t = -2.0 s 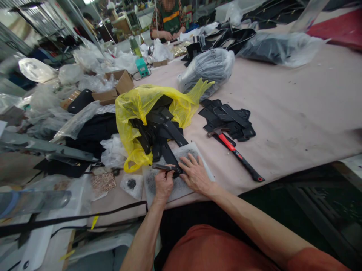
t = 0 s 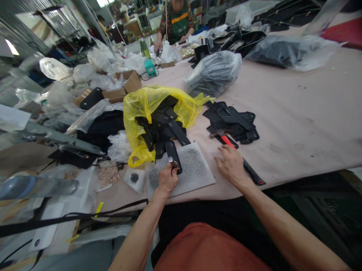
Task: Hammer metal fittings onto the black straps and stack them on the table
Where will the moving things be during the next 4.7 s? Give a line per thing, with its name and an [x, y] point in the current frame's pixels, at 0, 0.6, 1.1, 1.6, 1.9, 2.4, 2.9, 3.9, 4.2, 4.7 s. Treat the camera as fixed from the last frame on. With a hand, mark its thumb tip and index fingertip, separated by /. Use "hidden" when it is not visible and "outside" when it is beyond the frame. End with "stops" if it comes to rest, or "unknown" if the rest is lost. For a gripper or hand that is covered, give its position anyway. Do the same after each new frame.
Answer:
metal punch tool: [172, 163] [176, 164] [177, 164] [177, 163] [175, 163] [171, 163] [160, 159] [160, 165] stops
red and black claw hammer: [235, 153] [223, 158] [207, 159] [247, 129] [227, 151] [232, 172] stops
left hand: [175, 168]/[177, 165] [175, 169]/[178, 167] [176, 169]/[178, 167] [175, 169]/[178, 167] [175, 169]/[177, 167] [175, 169]/[177, 166] [167, 164]/[169, 163] [167, 170]/[168, 169] stops
right hand: [215, 158]/[216, 150] [219, 147]/[220, 155] [205, 168]/[215, 174] [215, 153]/[217, 161] [223, 157]/[231, 165] [189, 169]/[185, 160] [180, 172]/[175, 161] [184, 169]/[183, 171] [222, 196]/[216, 190] unknown

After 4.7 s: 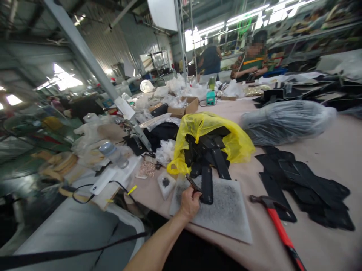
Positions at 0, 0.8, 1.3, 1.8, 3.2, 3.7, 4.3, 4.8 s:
metal punch tool: [193, 184] [193, 185] [194, 188] [169, 193] [146, 189] [145, 190] [145, 189] [142, 193]
black strap piece: [207, 185] [207, 185] [223, 185] hidden hidden hidden hidden hidden
crumpled white plastic bag: [166, 152] [166, 152] [166, 152] [166, 152] [167, 149] [179, 143] [177, 146] [177, 146]
left hand: [197, 193]/[199, 191] [198, 193]/[199, 191] [197, 194]/[200, 195] [173, 197]/[176, 194] [151, 188]/[155, 186] [151, 188]/[154, 188] [151, 188]/[154, 188] [148, 193]/[151, 194]

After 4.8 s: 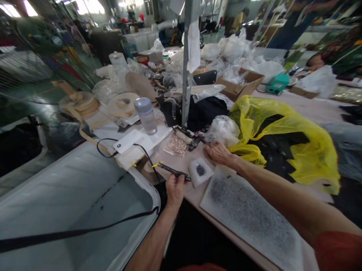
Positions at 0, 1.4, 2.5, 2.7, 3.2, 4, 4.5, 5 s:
metal punch tool: [174, 172] [176, 205] [172, 204] [171, 203] [169, 202] [169, 201] [170, 199] [167, 202]
thin metal pick: hidden [203, 220] [188, 214] [185, 213] [185, 218] [186, 220] [186, 216] [191, 216]
left hand: [182, 175]/[183, 176] [172, 202]/[177, 203] [170, 200]/[175, 201] [169, 200]/[174, 200] [170, 203]/[172, 200] [168, 204]/[171, 197] [169, 202]/[173, 198] [172, 206]/[173, 200]
right hand: [210, 151]/[208, 151] [200, 223]/[192, 219] [185, 217]/[178, 211] [184, 217]/[177, 211] [183, 218]/[177, 213] [185, 221]/[181, 220] [185, 217]/[181, 216] [185, 216]/[183, 215]

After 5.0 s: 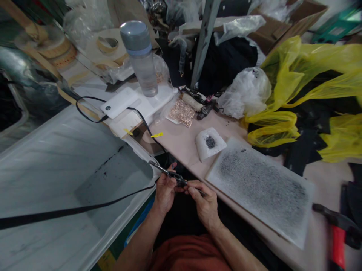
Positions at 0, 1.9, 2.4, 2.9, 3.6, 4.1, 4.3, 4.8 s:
metal punch tool: [169, 174] [174, 181] [176, 193] [176, 186] [167, 173] [170, 173] stops
thin metal pick: [196, 189] hidden hidden [208, 200] [264, 160] hidden hidden hidden
white wax block with dark center: [210, 143] [210, 143] [210, 143] [210, 143] [210, 143] [209, 141] [209, 138] [218, 145]
left hand: [175, 179]/[175, 172] [176, 183]/[179, 176] [187, 198]/[184, 185] [181, 187]/[180, 181] [178, 178]/[173, 170] [179, 176]/[175, 171] [181, 177]/[177, 170] [173, 173]/[174, 169]

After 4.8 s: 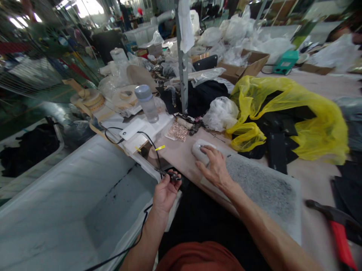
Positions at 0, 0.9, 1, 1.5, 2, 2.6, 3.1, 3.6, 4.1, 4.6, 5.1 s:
metal punch tool: [169, 175] [210, 190] [219, 192] [262, 189] [230, 134] [217, 125] [204, 138] [215, 130] [206, 136] [210, 136] [217, 136]
white wax block with dark center: [203, 151] [210, 152] [210, 152] [210, 152] [206, 150] [203, 148] [200, 150] [203, 147] stops
left hand: [170, 174]/[171, 172] [224, 202]/[221, 196] [234, 203]/[232, 198] [250, 199]/[254, 190] unknown
right hand: [198, 163]/[200, 150] [220, 211]/[216, 205] [227, 213]/[224, 207] [267, 183]/[257, 177] [236, 110]/[236, 127] [209, 119]/[210, 131] [202, 124]/[206, 136] [208, 122]/[209, 134] [204, 122]/[207, 133] [207, 123]/[210, 134] [211, 125]/[213, 136]

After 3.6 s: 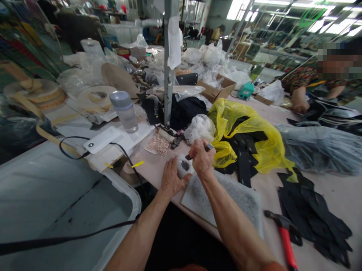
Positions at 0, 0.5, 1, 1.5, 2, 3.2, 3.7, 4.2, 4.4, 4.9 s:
metal punch tool: [198, 153] [189, 158] [193, 158] [200, 159] [194, 160] [204, 173] [191, 176] [186, 199] [199, 205] [264, 219]
left hand: [190, 177]/[178, 159] [190, 177]/[178, 159] [190, 177]/[178, 159] [191, 177]/[178, 158] [189, 176]/[177, 159] [189, 173]/[178, 157] [174, 167]/[169, 159] unknown
right hand: [192, 145]/[192, 156] [187, 143]/[190, 154] [190, 145]/[192, 156] [195, 148]/[195, 158] [187, 150]/[188, 160] [204, 174]/[203, 177] [192, 184]/[191, 187] [172, 194]/[172, 193] [195, 188]/[192, 192] [267, 209]/[262, 214]

